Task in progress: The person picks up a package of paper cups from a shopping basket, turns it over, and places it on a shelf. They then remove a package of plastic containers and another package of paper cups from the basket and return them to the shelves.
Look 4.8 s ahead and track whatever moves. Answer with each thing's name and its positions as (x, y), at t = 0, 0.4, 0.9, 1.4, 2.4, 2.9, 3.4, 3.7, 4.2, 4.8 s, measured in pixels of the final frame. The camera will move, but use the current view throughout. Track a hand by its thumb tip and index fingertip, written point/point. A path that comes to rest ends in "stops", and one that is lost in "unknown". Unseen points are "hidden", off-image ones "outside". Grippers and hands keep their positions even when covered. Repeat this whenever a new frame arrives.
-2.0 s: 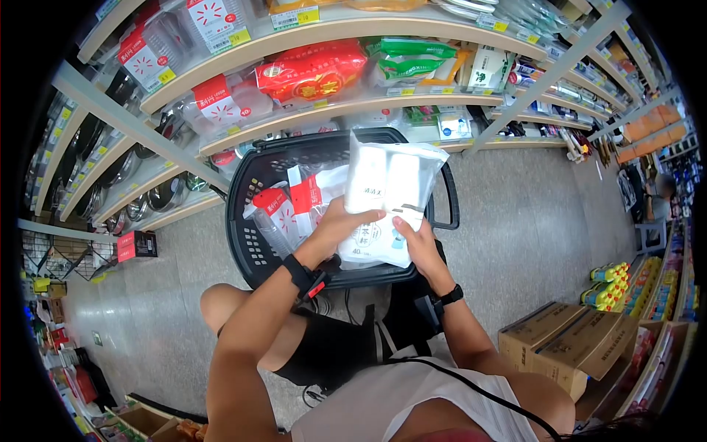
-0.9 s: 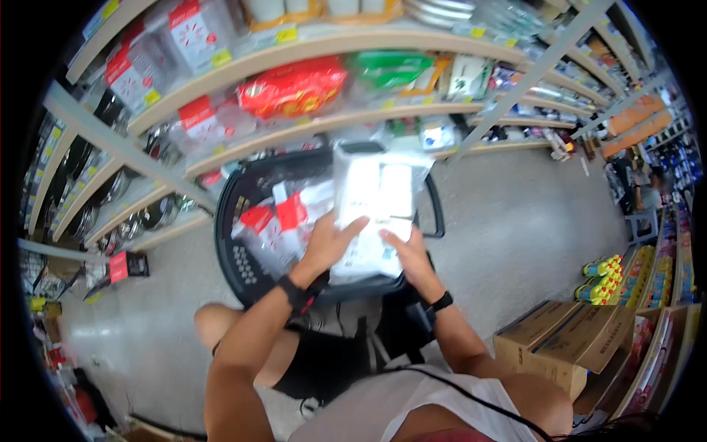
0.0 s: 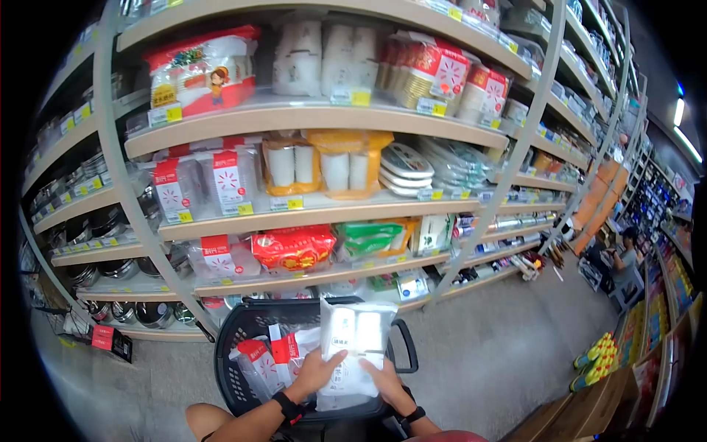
white pack of paper cups: (355, 346) (350, 345) (350, 341) (350, 338) (348, 336) (335, 319) (320, 39) (293, 37) (288, 46) (306, 56)
left hand: (344, 352)/(342, 347) (343, 350)/(341, 341) (339, 347)/(339, 344) (338, 346)/(335, 341) (336, 345)/(333, 337) (323, 333)/(320, 316) (325, 341)/(313, 306) (326, 343)/(320, 314) (327, 337)/(325, 322) (322, 338)/(319, 326)
right hand: (360, 359)/(359, 353) (362, 357)/(359, 351) (365, 351)/(359, 346) (365, 348)/(360, 344) (365, 346)/(363, 337) (347, 337)/(350, 311) (330, 104)/(354, 71) (305, 61)/(325, 33) (307, 56)/(322, 33) (312, 55)/(334, 66)

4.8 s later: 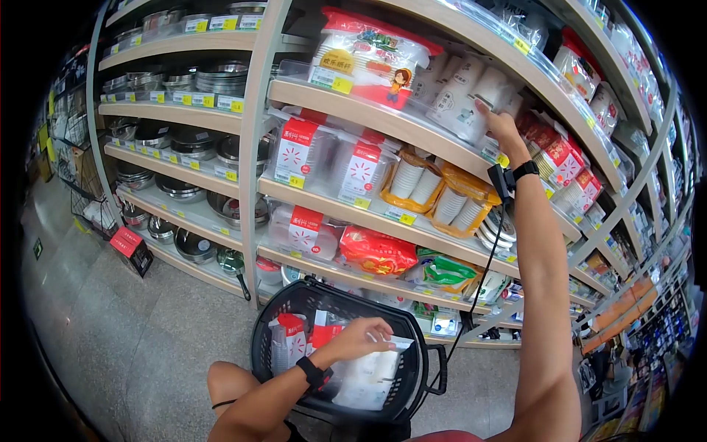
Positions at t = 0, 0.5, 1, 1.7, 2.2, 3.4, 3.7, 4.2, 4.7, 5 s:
white pack of paper cups: (470, 97) (454, 89) (442, 120) hidden hidden hidden hidden hidden hidden hidden
white pack of paper cups: (369, 376) (369, 376) (369, 376) (369, 376) (369, 376) (369, 376) (374, 371) (384, 363) (383, 366) (373, 374)
left hand: (391, 345)/(390, 333) (386, 344)/(386, 332) (377, 341)/(376, 328) (349, 363)/(344, 354) (322, 387)/(320, 370) (347, 387)/(351, 356) (356, 385)/(352, 359) (380, 361)/(370, 343) (375, 361)/(371, 345) (369, 377)/(358, 361)
right hand: (474, 99)/(483, 114) (453, 109)/(468, 115) (484, 172)/(500, 166) (407, 362)/(421, 346) (408, 363)/(421, 351) (396, 380)/(405, 367) (372, 377)/(388, 369) (383, 366)/(390, 354) (386, 365)/(389, 357) (384, 375)/(380, 369)

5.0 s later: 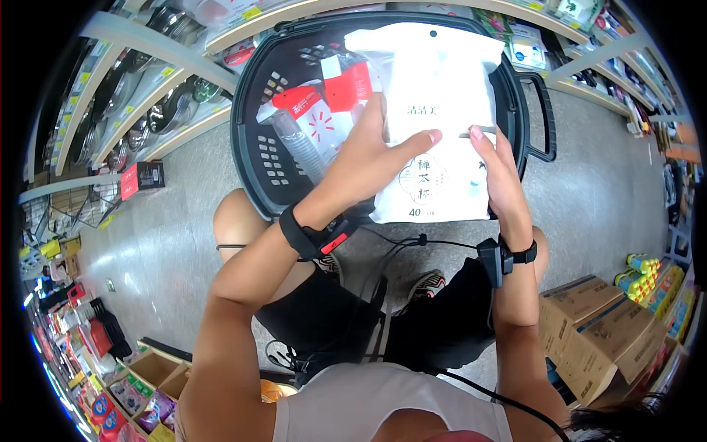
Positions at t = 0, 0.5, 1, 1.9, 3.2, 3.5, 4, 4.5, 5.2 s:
white pack of paper cups: (434, 124) (411, 131) (386, 130) (413, 116) (410, 119) (409, 119) (409, 114) stops
left hand: (437, 134)/(410, 108) (406, 134)/(391, 107) (363, 139)/(353, 129) (393, 125)/(366, 114) (390, 119)/(380, 107) (390, 118)/(380, 108) (392, 119)/(384, 105) (400, 129)/(386, 107) (401, 129)/(387, 109)
right hand: (468, 126)/(458, 115) (443, 125)/(431, 118) (411, 125)/(406, 118) (439, 112)/(436, 111) (439, 106)/(435, 126) (439, 108)/(434, 124) (437, 107)/(431, 118) stops

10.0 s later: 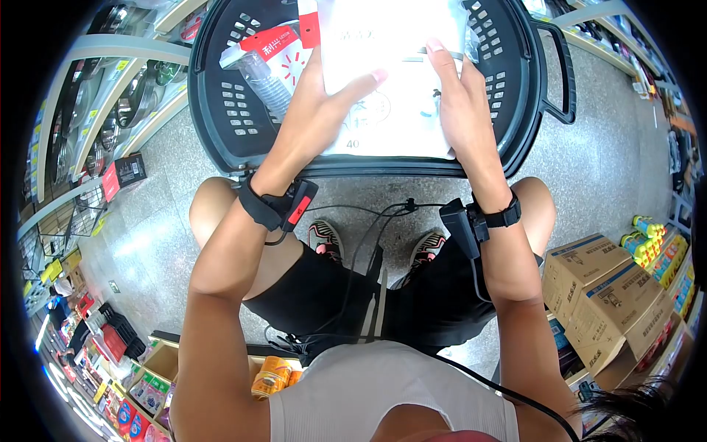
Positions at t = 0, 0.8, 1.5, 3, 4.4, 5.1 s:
left hand: (381, 75)/(362, 56) (382, 75)/(365, 55) (381, 75)/(364, 57) (376, 74)/(340, 30) unknown

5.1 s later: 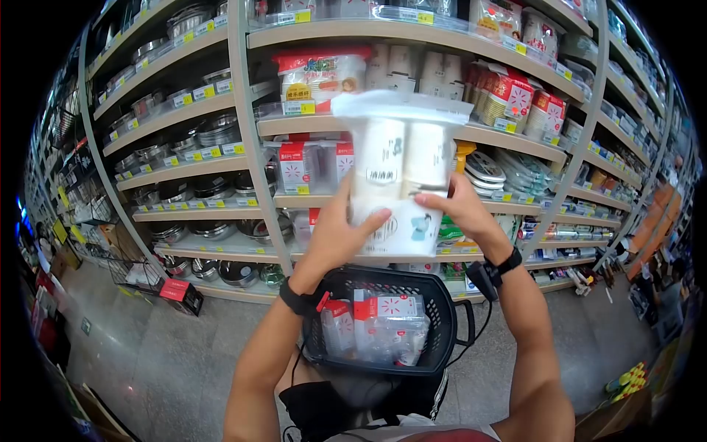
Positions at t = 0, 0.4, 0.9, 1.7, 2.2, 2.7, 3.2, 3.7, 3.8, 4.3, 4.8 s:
white pack of paper cups: (400, 175) (443, 58) (405, 72) (389, 82) (389, 82) (389, 82) (389, 82) hidden hidden hidden hidden
left hand: (388, 213)/(369, 171) (301, 310)/(285, 288) (265, 390)/(259, 386) (291, 412)/(294, 414) (288, 413)/(286, 404) (296, 426)/(296, 421) (263, 427)/(271, 423) (268, 429)/(274, 427) (259, 431)/(267, 428) outside outside
right hand: (416, 196)/(415, 179) (438, 87)/(451, 75) (407, 81)/(427, 70) (420, 109)/(417, 94) (424, 351)/(436, 337) (424, 351)/(428, 348) (416, 354)/(421, 351) stops

